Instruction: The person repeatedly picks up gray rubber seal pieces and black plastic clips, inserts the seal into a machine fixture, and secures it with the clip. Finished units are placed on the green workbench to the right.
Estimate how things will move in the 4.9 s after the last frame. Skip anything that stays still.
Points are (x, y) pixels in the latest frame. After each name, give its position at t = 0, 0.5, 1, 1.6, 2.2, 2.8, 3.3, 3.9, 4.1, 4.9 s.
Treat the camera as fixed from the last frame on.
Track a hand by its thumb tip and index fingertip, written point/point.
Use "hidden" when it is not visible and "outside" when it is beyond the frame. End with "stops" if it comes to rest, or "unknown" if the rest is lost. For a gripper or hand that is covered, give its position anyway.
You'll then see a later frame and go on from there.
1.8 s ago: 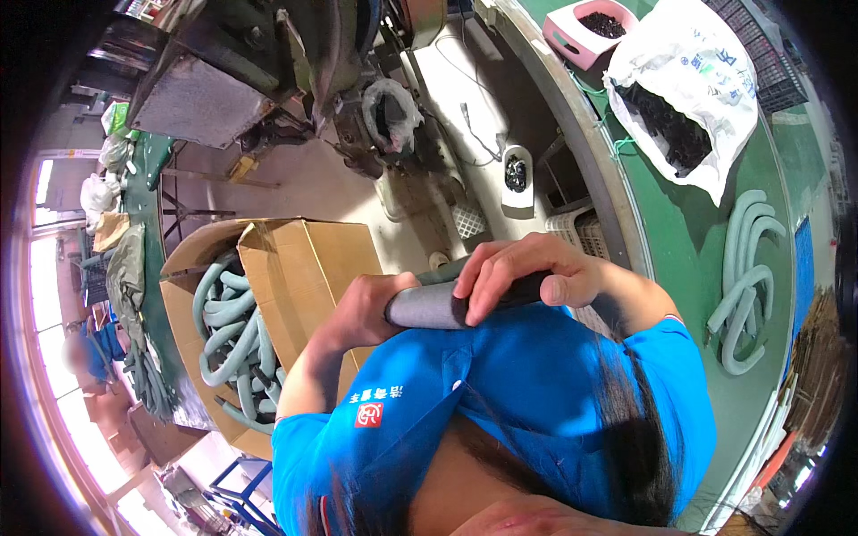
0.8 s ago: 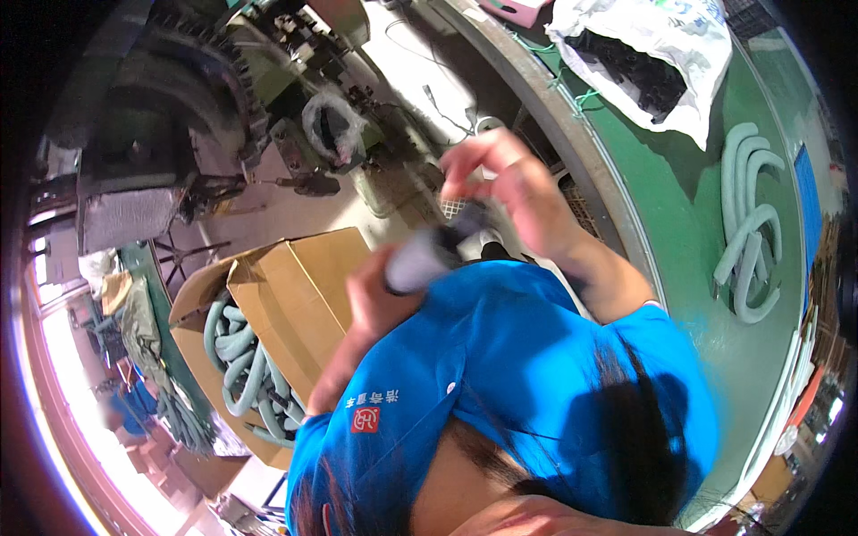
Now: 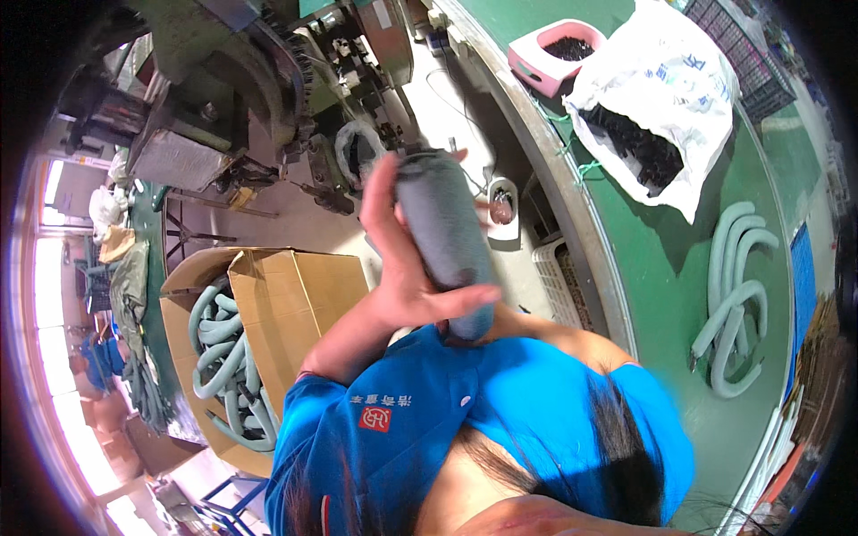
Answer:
gray curved foam-covered tube: (449, 248) (447, 267) (395, 292) (412, 298) (379, 309) (308, 233) (316, 256) (306, 257) (302, 260) (301, 214)
black plastic clip: hidden hidden hidden (479, 234) (402, 266) (342, 183) (338, 212) (323, 208) (316, 210) (324, 177)
left hand: (497, 294)/(377, 153) (478, 268)/(433, 208) (417, 296)/(397, 263) (429, 316)/(422, 275) (388, 327)/(388, 288) (319, 249)/(319, 215) (323, 272)/(324, 238) (313, 273)/(310, 237) (312, 275)/(308, 240) (309, 228)/(305, 189)
right hand: (451, 343)/(443, 319) (444, 333)/(440, 300) (635, 171)/(638, 170) (506, 213)/(485, 213) (407, 242)/(404, 245) (342, 163)/(348, 177) (372, 143)/(373, 141) (322, 179)/(326, 179) (320, 180)/(319, 175) (336, 155)/(336, 141)

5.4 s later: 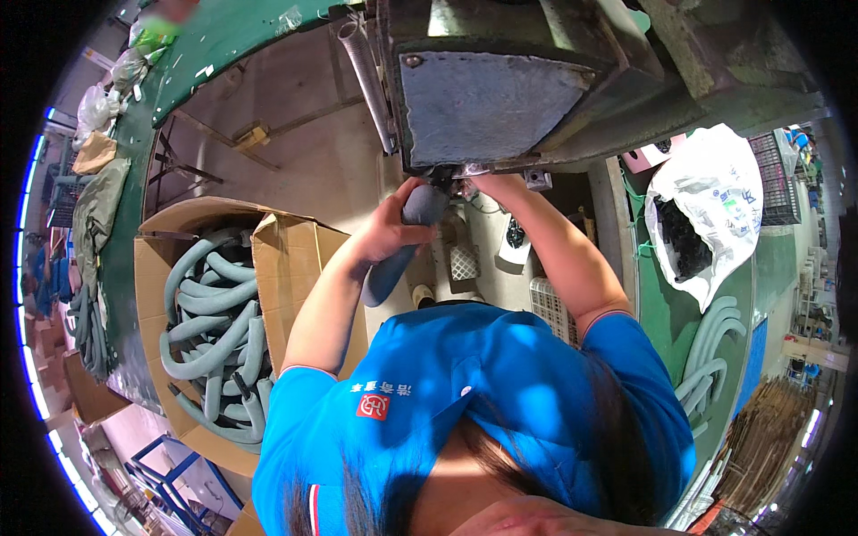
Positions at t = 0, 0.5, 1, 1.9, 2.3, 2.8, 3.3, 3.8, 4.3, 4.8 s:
gray curved foam-covered tube: (409, 228) (400, 228) (411, 211) (403, 230) (394, 230) (385, 240) (386, 242) (377, 282) (380, 301) (339, 351)
black plastic clip: (442, 177) hidden hidden hidden hidden (455, 182) (454, 174) (441, 238) (430, 246) (455, 318)
left hand: (432, 240)/(434, 184) (424, 239)/(429, 202) (425, 236)/(430, 197) (431, 238)/(436, 200) (423, 236)/(433, 201) (421, 231)/(434, 182) (420, 229)/(432, 181) (389, 305)/(409, 249) (396, 323)/(406, 259) (415, 341)/(412, 318)
right hand: (452, 150)/(456, 141) (461, 165)/(461, 153) (458, 160)/(459, 154) (460, 162)/(462, 149) (472, 148)/(475, 138) (456, 138)/(462, 134) (457, 139)/(463, 129) (456, 177)/(449, 173) (471, 190)/(468, 178) (476, 289)/(433, 274)

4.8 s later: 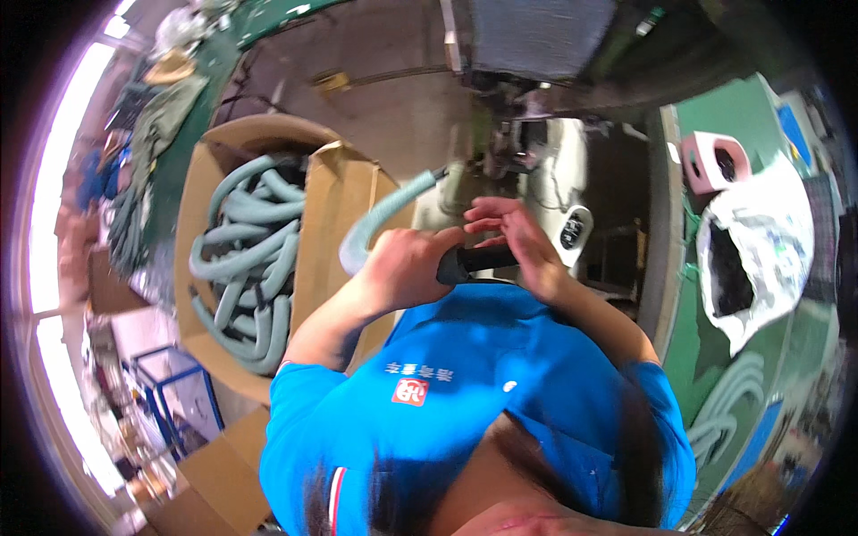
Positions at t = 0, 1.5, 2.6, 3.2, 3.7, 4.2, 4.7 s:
gray curved foam-covered tube: (362, 241) hidden (195, 287) stops
gray curved foam-covered tube: (713, 426) (742, 401) (615, 317) (611, 325) (533, 321) (455, 282) (408, 256)
black plastic clip: hidden hidden (699, 267) (679, 326) (609, 324) (524, 301) (537, 285)
left hand: (442, 274)/(446, 249) (621, 286)/(649, 283) (569, 321)/(585, 293) (567, 326)/(584, 305) (511, 330)/(514, 312) (442, 299)/(447, 277) (395, 273)/(399, 249)
right hand: (515, 225)/(477, 208) (694, 407)/(701, 415) (699, 284)/(692, 276) (693, 322)/(668, 316) (619, 310)/(598, 316) (536, 274)/(537, 297) (550, 261)/(537, 280)

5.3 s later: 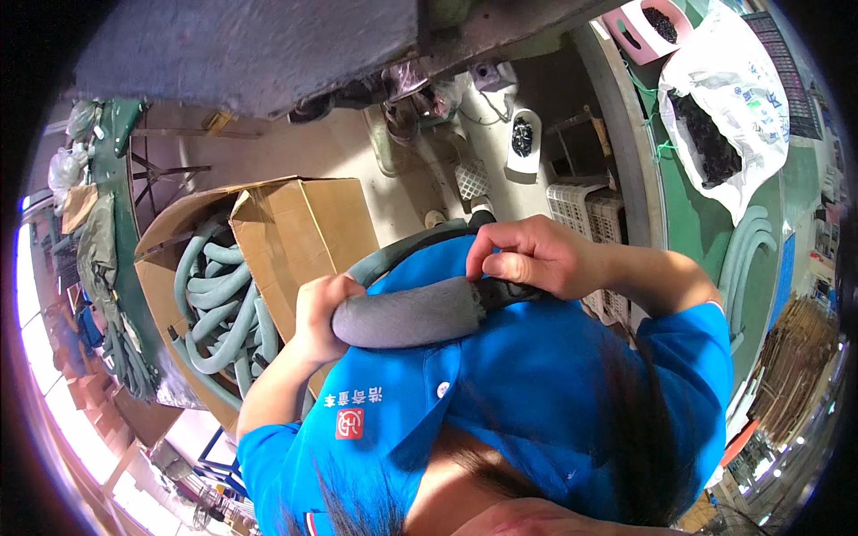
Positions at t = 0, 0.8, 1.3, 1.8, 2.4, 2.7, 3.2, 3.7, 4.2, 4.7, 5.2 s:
gray curved foam-covered tube: (375, 319) (399, 254) (424, 265) (434, 249) (579, 218) (617, 222) (680, 239) (672, 243) (716, 243) (694, 254) (697, 236)
black plastic clip: (507, 291) (550, 278) (562, 280) (549, 242) (672, 173) (657, 199) (672, 201) (671, 189) (702, 206) (675, 219) (673, 212)
left hand: (370, 322)/(361, 302) (466, 352)/(480, 293) (484, 338)/(483, 312) (483, 304)/(477, 278) (679, 182)/(672, 199) (667, 196)/(666, 207) (670, 200)/(669, 212) (665, 195)/(661, 207) (717, 233)/(684, 224) (717, 258)/(673, 234) (720, 257)/(680, 251)
right hand: (487, 272)/(476, 281) (544, 257)/(522, 267) (559, 270)/(544, 272) (543, 199)/(531, 221) (495, 269)/(500, 245) (552, 279)/(540, 269) unknown

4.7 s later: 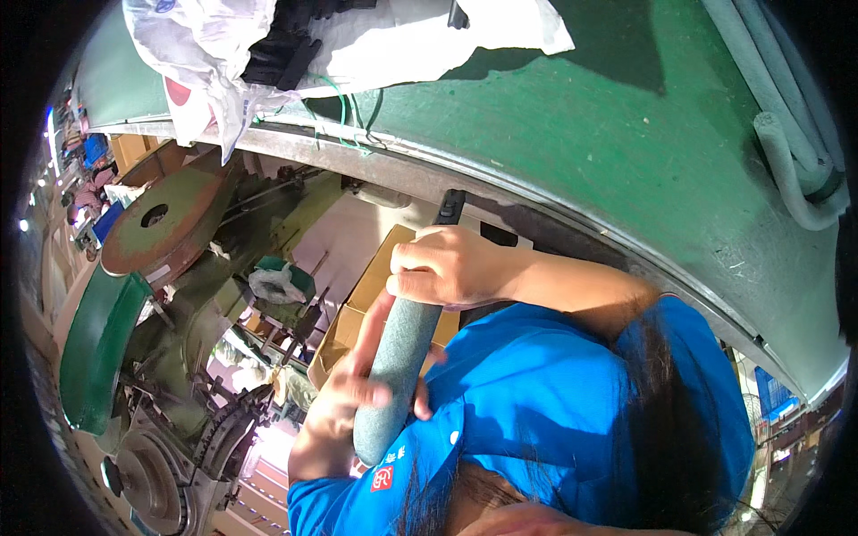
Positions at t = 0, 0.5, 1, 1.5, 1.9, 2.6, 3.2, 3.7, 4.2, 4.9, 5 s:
gray curved foam-covered tube: (393, 375) (368, 361) (360, 395) (383, 395) (381, 395) (379, 401) (345, 387) (312, 367) (307, 368) (318, 349) (315, 346)
black plastic clip: (450, 209) (432, 211) (446, 214) (448, 227) (399, 231) (353, 392) (336, 375) (288, 344) (281, 344) (294, 293) (289, 291)
left hand: (394, 393)/(412, 303) (376, 407)/(404, 354) (377, 466)/(378, 429) (395, 449)/(395, 428) (396, 405)/(397, 388) (388, 399)/(368, 393) (348, 384)/(337, 386) (311, 357)/(297, 362) (301, 354)/(288, 359) (310, 338)/(297, 337) (310, 336)/(296, 335)
right hand: (410, 292)/(408, 284) (378, 310)/(375, 298) (374, 333)/(384, 330) (384, 326)/(399, 322) (368, 375)/(364, 369) (298, 403)/(330, 395) (277, 330)/(285, 320) (272, 336)/(266, 325) (263, 335)/(261, 327) (271, 263)/(268, 249) (268, 259)/(265, 245)

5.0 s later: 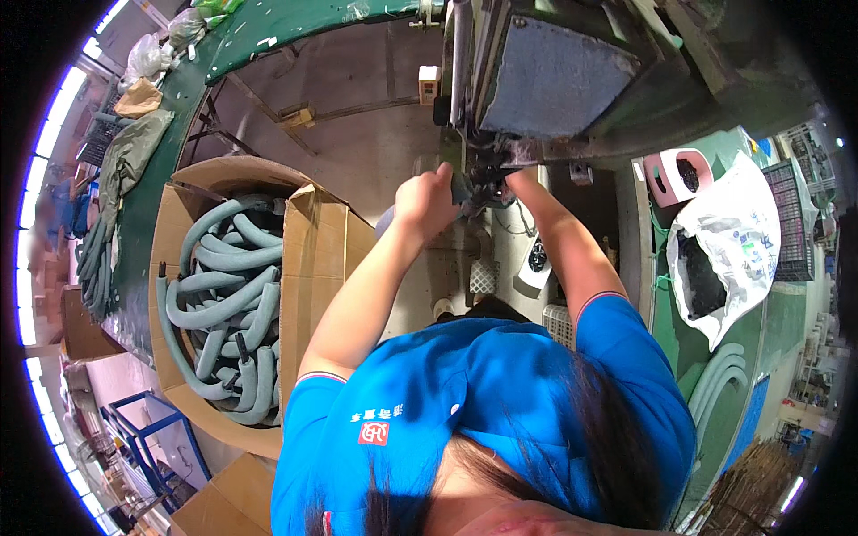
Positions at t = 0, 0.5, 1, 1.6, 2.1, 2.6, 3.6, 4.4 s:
gray curved foam-covered tube: (416, 204) (411, 205) (411, 193) (412, 258) (457, 284) (511, 329) (629, 303) (614, 345)
black plastic clip: (488, 174) (490, 171) (497, 163) (477, 228) (428, 228) (367, 230) hidden hidden
left hand: (454, 204)/(442, 178) (451, 204)/(443, 175) (453, 193)/(442, 170) (423, 266)/(419, 236) (502, 314)/(507, 305) (409, 272)/(401, 257) (682, 325)/(680, 253) (654, 368)/(663, 312)
right hand: (501, 146)/(505, 141) (520, 148)/(522, 148) (524, 161)/(517, 161) (503, 178)/(502, 164) (554, 295)/(523, 294) (602, 296)/(607, 289) (554, 368)/(555, 355) (536, 384)/(535, 358)

